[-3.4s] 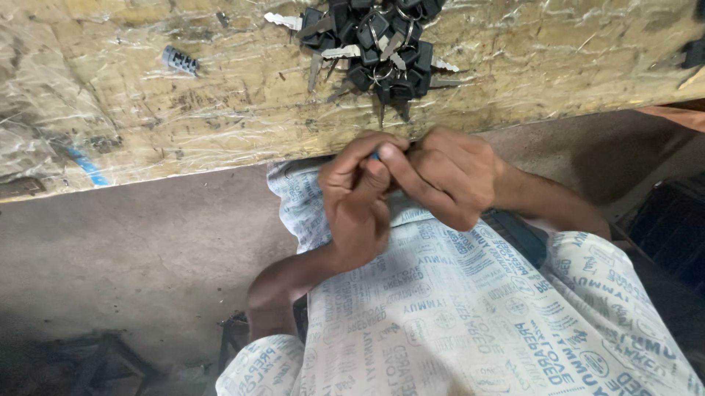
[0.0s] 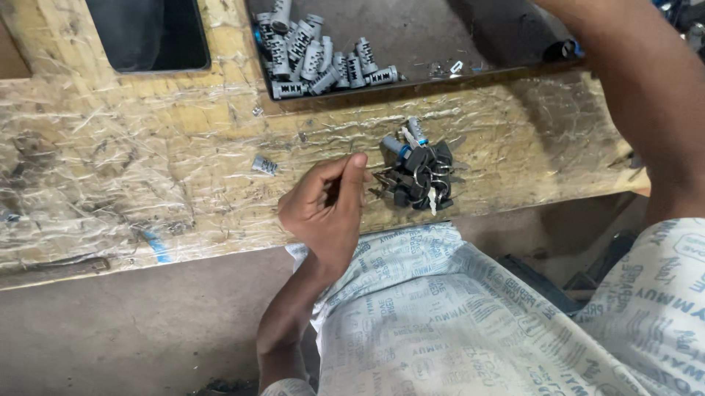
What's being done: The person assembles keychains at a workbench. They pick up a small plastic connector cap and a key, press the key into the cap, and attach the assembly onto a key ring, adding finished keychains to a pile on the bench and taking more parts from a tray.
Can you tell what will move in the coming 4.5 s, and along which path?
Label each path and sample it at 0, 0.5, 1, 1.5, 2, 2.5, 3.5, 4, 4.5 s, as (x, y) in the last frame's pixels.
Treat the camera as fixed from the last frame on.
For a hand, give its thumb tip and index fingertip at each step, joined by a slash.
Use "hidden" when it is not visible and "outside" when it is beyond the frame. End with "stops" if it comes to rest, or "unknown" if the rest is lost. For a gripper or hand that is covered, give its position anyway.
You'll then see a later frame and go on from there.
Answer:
tiny metal shutter piece: hidden hidden (450, 203) (427, 179) hidden hidden (430, 187) (405, 175) (380, 162)
left hand: (357, 158)/(357, 155) (367, 162)/(376, 166) (435, 199)/(436, 201) (418, 180)/(419, 183) (369, 155)/(373, 158) (367, 153)/(375, 155) (426, 189)/(430, 188) (377, 169)/(382, 161) (368, 162)/(384, 166)

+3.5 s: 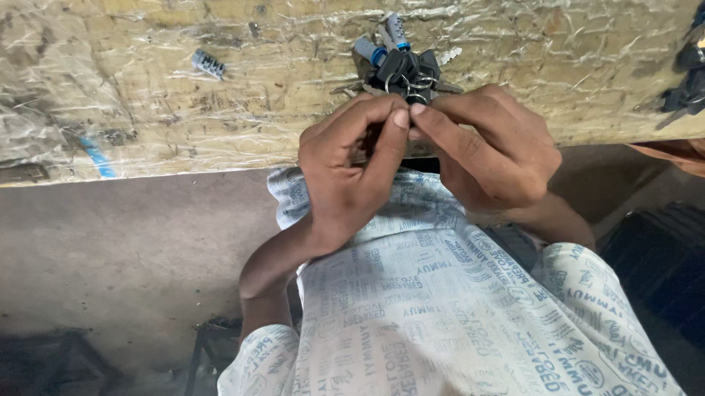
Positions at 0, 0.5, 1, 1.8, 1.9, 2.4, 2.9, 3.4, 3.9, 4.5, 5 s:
grey slotted lock cylinder: hidden hidden hidden (430, 130) (425, 134) (402, 134) (292, 85) (296, 84) (297, 86) (404, 146) (399, 216)
small blue cap: hidden hidden hidden hidden hidden hidden hidden hidden hidden (443, 108) (408, 209)
tiny metal shutter piece: (410, 111) (381, 94) (354, 77) (421, 125) (419, 128) hidden hidden hidden hidden hidden hidden
left hand: (405, 112)/(411, 113) (351, 87)/(358, 78) (338, 75)/(358, 83) (412, 119)/(407, 129) (402, 130)/(396, 136) (404, 129)/(395, 125) (282, 77)/(276, 73) (284, 81)/(276, 78) (290, 83)/(282, 74) (386, 147)/(389, 134) (399, 201)/(391, 182)
right hand: (435, 117)/(428, 107) outside outside (432, 124)/(436, 102) (441, 130)/(440, 114) (399, 152)/(416, 131) (620, 2)/(625, 4) (644, 2)/(642, 18) outside/(587, 4) (443, 86)/(456, 82) (405, 223)/(416, 197)

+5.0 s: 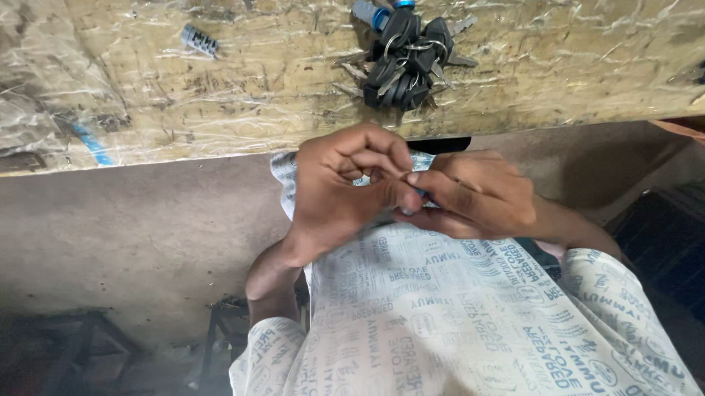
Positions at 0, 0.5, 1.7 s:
bunch of black-headed keys: (408, 63) (408, 63) (409, 80)
grey slotted lock cylinder: (410, 200) (328, 150) (374, 124)
small blue cap: (420, 192) (336, 148) (381, 120)
left hand: (410, 184)/(401, 164) (343, 150)/(345, 128) (371, 113)/(377, 95)
right hand: (416, 207)/(428, 179) (357, 165)/(354, 113) (424, 80)/(428, 86)

